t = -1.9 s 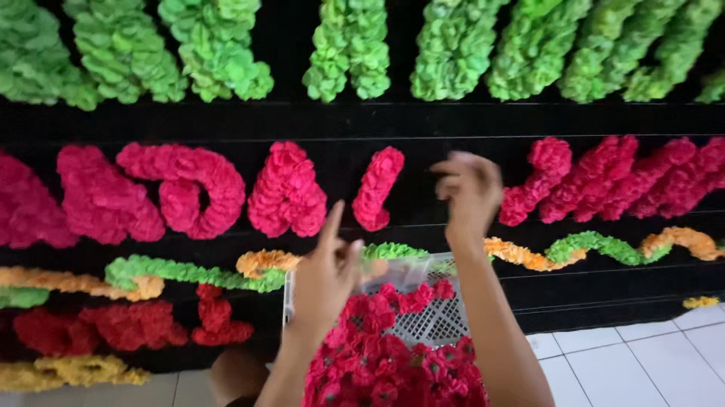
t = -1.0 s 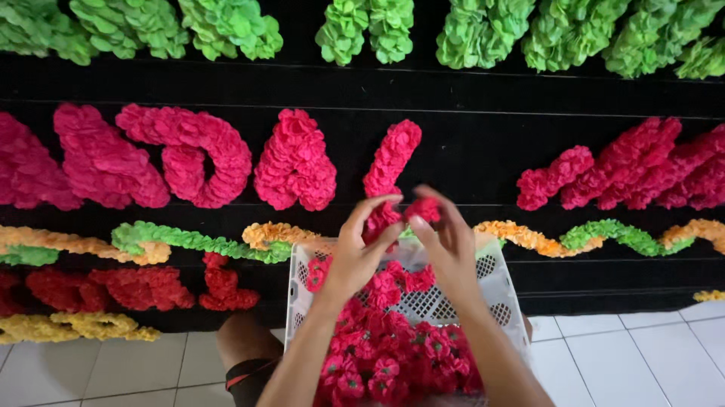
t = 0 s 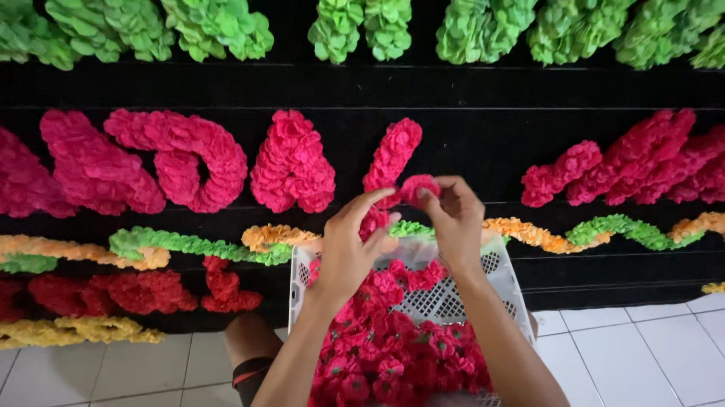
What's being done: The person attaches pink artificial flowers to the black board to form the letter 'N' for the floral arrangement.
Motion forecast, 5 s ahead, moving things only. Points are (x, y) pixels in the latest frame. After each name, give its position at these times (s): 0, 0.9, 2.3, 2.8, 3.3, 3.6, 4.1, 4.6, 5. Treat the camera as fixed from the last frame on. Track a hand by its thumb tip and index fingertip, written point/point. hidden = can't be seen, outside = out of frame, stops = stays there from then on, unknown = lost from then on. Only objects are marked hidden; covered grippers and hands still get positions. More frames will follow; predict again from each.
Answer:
white plastic basket of flowers: (406, 322) (406, 322) (406, 322) (406, 322) (415, 328) (423, 319) (458, 319) (455, 326) (464, 318)
long bunch of pink flowers: (569, 166) (569, 166) (569, 166) (569, 166) (569, 166) (569, 166) (569, 166) (561, 171) (485, 249)
pink artificial flower: (419, 190) (400, 128) (405, 124) stops
left hand: (395, 221)/(398, 187) (396, 211)/(392, 151) (430, 299)/(429, 231) (399, 276)/(397, 249) (367, 268)/(356, 241) (374, 267)/(358, 248) (413, 273)/(405, 243) (421, 264)/(411, 233) (499, 258)/(477, 226)
right hand: (415, 193)/(422, 187) (411, 123)/(424, 137) (395, 131)/(423, 160) (399, 124)/(426, 143) (416, 257)/(427, 240) (435, 258)/(442, 241) (484, 259)/(487, 231) (534, 187)/(558, 164) (478, 276)/(499, 221)

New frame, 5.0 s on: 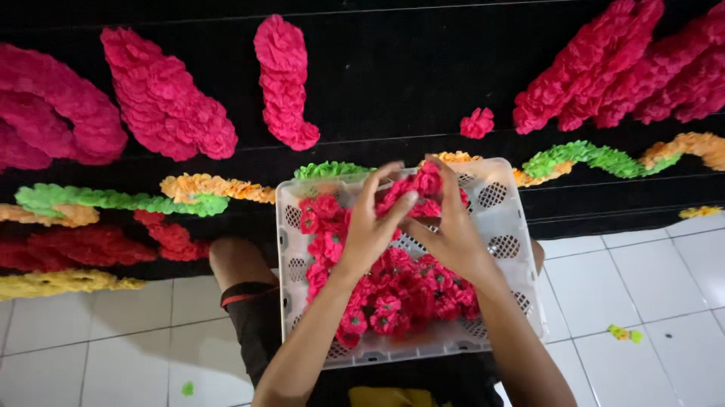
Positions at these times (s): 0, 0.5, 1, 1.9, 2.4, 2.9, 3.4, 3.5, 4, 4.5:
long bunch of pink flowers: (412, 190) (382, 208) (362, 214) (337, 197) (342, 198) (356, 203) (350, 202) (348, 200) stops
pink artificial flower: hidden hidden (384, 202) (362, 149) (371, 133) (366, 133) (380, 162) (376, 157) (368, 128) (365, 131)
left hand: (420, 200)/(404, 165) (378, 201)/(371, 188) (373, 208)/(371, 200) (348, 195)/(345, 185) (350, 199)/(345, 193) (362, 204)/(355, 190) (358, 204)/(350, 191) (355, 202)/(348, 190) (352, 202)/(348, 191) (361, 202)/(354, 191)
right hand: (404, 220)/(429, 157) (405, 212)/(415, 202) (381, 218)/(385, 183) (369, 148)/(372, 142) (379, 134)/(384, 135) (369, 134)/(378, 137) (379, 164)/(382, 152) (377, 166)/(384, 150) (369, 126)/(381, 120) (366, 194)/(373, 192)

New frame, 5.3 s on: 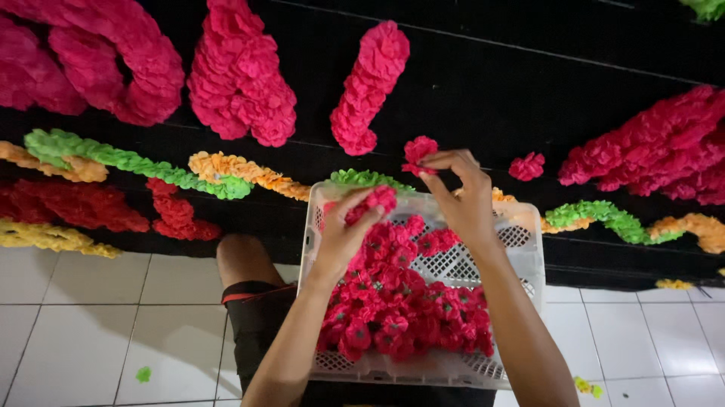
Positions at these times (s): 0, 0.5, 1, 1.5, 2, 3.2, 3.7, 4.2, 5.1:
long bunch of pink flowers: (372, 205) (373, 208) (362, 213) (354, 205) (369, 203) (393, 196) hidden hidden hidden
pink artificial flower: (417, 168) (417, 139) (421, 145) hidden hidden hidden hidden hidden hidden
pink artificial flower: hidden hidden (401, 215) (417, 142) (420, 138) hidden hidden hidden hidden
pink artificial flower: hidden hidden hidden hidden hidden hidden (447, 153) (433, 119) (439, 111)
pink artificial flower: (527, 167) (527, 167) (527, 167) (527, 167) (527, 167) (527, 167) (527, 167) (527, 167) (457, 158)
left hand: (384, 206)/(378, 185) (385, 208)/(378, 195) (381, 204)/(374, 196) (366, 202)/(358, 186) (385, 205)/(373, 181) (424, 199)/(407, 118) (414, 196)/(421, 135) (403, 190)/(415, 142) (392, 273)/(406, 251)
right hand: (418, 173)/(423, 167) (418, 140)/(433, 139) (399, 214)/(404, 211) (417, 146)/(427, 142) (400, 193)/(411, 189) (423, 120)/(439, 117) (442, 158)/(451, 149) (430, 116)/(443, 114) (445, 159)/(453, 149)

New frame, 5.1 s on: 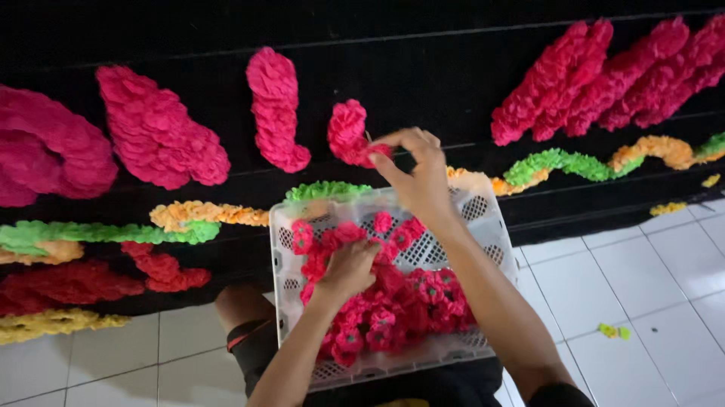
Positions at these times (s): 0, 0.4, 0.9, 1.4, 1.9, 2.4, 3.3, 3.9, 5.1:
pink artificial flower: (376, 154) (356, 117) (351, 107) (351, 107) (351, 107) hidden hidden hidden hidden
handful of pink flowers: hidden (357, 213) (333, 194) (326, 195) (339, 182) (334, 173) (334, 166) hidden hidden
pink artificial flower: hidden hidden hidden (354, 168) (365, 115) (353, 92) hidden hidden hidden
pink artificial flower: hidden hidden hidden hidden hidden hidden hidden (375, 112) (364, 65)
left hand: (372, 274)/(381, 251) (369, 237)/(363, 230) (346, 205)/(341, 193) (326, 189)/(326, 170) (343, 187)/(335, 176) (335, 178)/(330, 173) (328, 169)/(310, 152) (342, 147)/(342, 107) (380, 241)/(383, 224)
right hand: (368, 158)/(372, 147) (355, 117)/(365, 118) (343, 191)/(347, 181) (351, 179)/(354, 156) (361, 118)/(366, 110) (355, 94)/(363, 95) (363, 96)/(368, 92) (379, 117)/(385, 107) (351, 65)/(382, 116)

